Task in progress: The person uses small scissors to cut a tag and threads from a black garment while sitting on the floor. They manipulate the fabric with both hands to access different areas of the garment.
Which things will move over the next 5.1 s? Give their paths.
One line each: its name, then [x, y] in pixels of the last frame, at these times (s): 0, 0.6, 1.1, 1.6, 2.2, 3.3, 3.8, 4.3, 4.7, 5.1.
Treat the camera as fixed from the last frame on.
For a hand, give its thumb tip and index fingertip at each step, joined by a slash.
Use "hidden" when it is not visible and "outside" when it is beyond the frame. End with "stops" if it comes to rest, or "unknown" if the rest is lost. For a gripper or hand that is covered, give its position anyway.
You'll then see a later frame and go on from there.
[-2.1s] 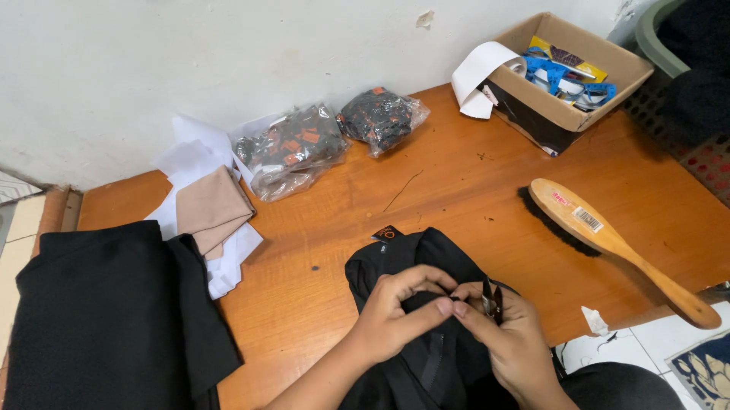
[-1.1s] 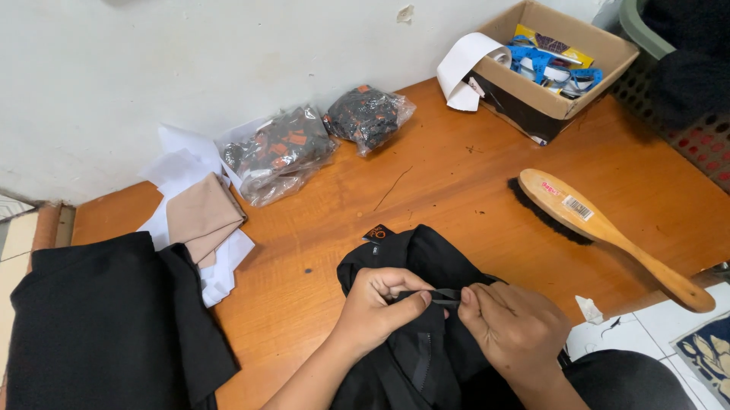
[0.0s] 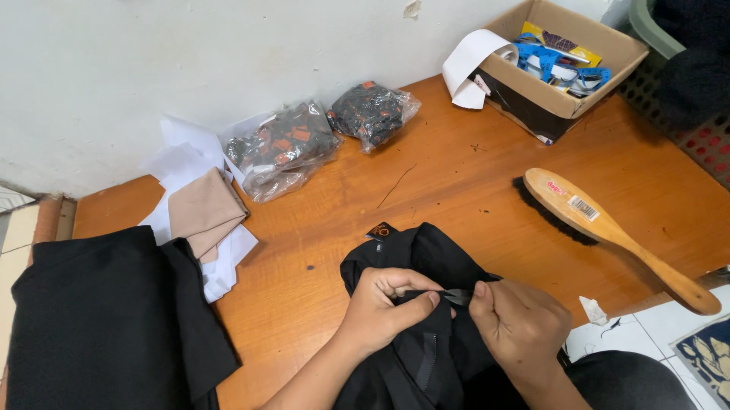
small black thread snips: [464, 297] [462, 295] [461, 294] [471, 292] [466, 302] [473, 302] [473, 312] stops
left hand: [441, 296]/[446, 299] [440, 296]/[447, 299] [439, 295]/[446, 300] [451, 315]/[449, 303] [452, 314]/[441, 302] [454, 313]/[458, 274] [457, 316]/[463, 275] stops
right hand: [486, 282]/[492, 312] [480, 279]/[491, 313] [480, 278]/[491, 315] [489, 276]/[500, 314] [475, 280]/[492, 319] [480, 281]/[490, 327] [467, 284]/[485, 333] stops

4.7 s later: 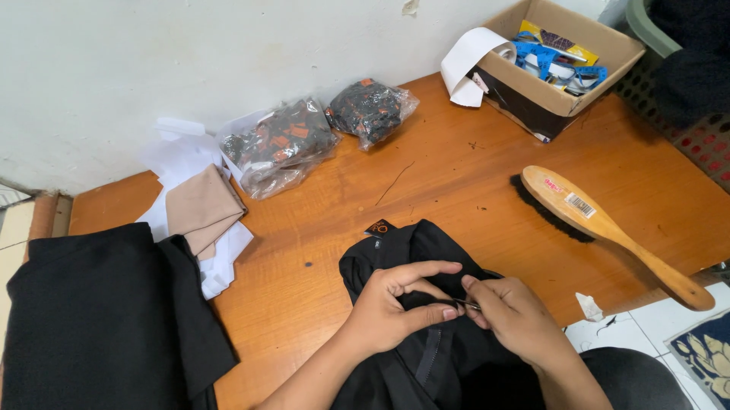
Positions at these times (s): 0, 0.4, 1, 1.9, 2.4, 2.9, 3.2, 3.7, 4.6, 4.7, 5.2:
small black thread snips: [471, 305] [470, 307] [471, 304] [477, 311] [485, 304] [460, 315] [457, 298] [452, 305] stops
left hand: [454, 313]/[461, 268] [454, 314]/[461, 268] [454, 314]/[461, 267] [436, 303]/[439, 269] [437, 319]/[433, 310] [435, 302]/[435, 300] [435, 301]/[435, 298] [438, 308]/[437, 305] [438, 301]/[436, 300] stops
right hand: [466, 276]/[486, 325] [464, 279]/[482, 328] [467, 273]/[484, 324] [439, 320]/[447, 329] [450, 302]/[455, 319] [460, 323]/[453, 301] [462, 299]/[456, 292] [455, 306]/[446, 301] [456, 306]/[453, 297] [455, 307]/[452, 298] [455, 300]/[454, 300]

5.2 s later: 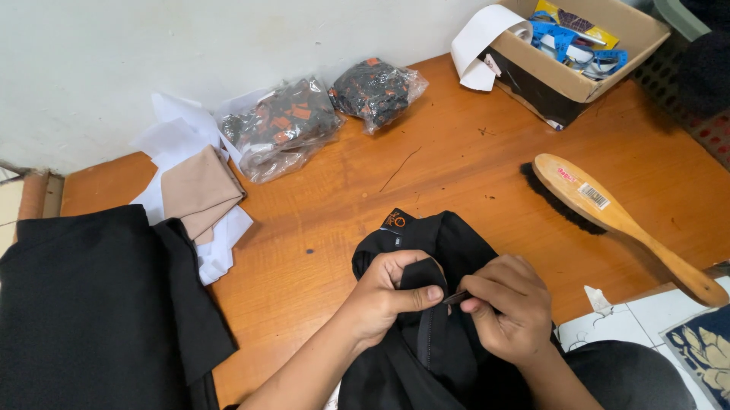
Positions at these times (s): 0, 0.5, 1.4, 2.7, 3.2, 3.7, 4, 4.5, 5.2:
left hand: [447, 293]/[440, 289] [442, 293]/[438, 288] [438, 283]/[426, 282] [438, 280]/[426, 281] [434, 276]/[415, 279] [434, 276]/[424, 272] [436, 274]/[431, 270] stops

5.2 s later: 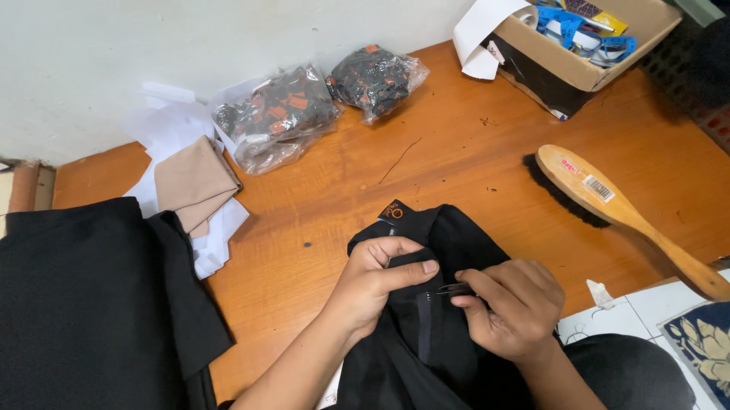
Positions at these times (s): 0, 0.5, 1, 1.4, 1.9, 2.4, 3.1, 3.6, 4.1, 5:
small black thread snips: [459, 289] [461, 288] [458, 287] [455, 286] [492, 293] [514, 286] [483, 309] [493, 304] [490, 314] [500, 326]
right hand: [458, 298]/[461, 277] [456, 292]/[462, 279] [453, 289]/[461, 275] [453, 283]/[458, 280] [488, 298]/[480, 277] [471, 274]/[465, 274] [445, 308]/[439, 312] [454, 299]/[453, 314] [442, 316]/[447, 317] [465, 321]/[475, 333]

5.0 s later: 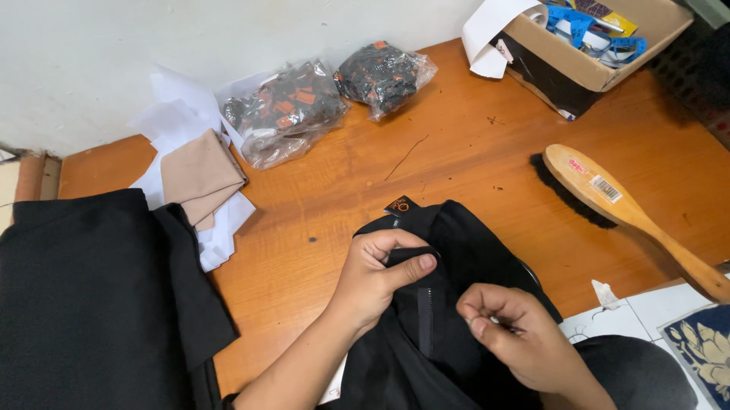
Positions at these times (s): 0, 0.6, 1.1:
small black thread snips: [505, 325] [490, 304] [473, 308]
left hand: [436, 261]/[431, 256] [445, 260]/[440, 263] [389, 234]/[414, 216]
right hand: [471, 320]/[481, 331] [453, 295]/[449, 291] [436, 299]/[460, 319]

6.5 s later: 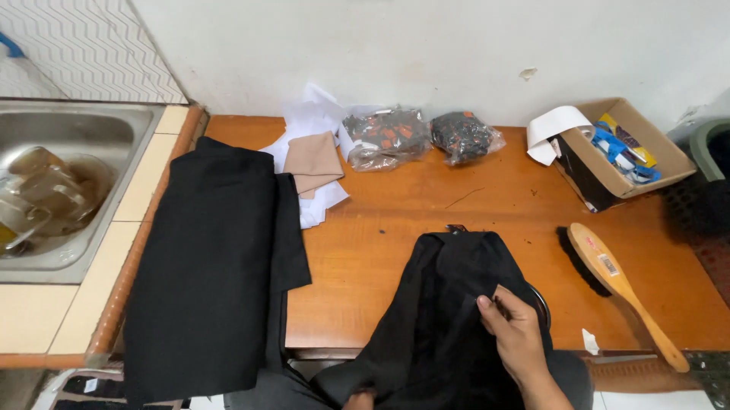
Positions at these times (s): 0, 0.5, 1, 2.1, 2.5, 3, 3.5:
black zippered garment: [447, 325] [462, 358] outside outside outside outside outside
small black thread snips: [503, 310] outside outside outside outside outside outside
right hand: [483, 298]/[494, 320] [502, 398]/outside outside outside outside outside outside

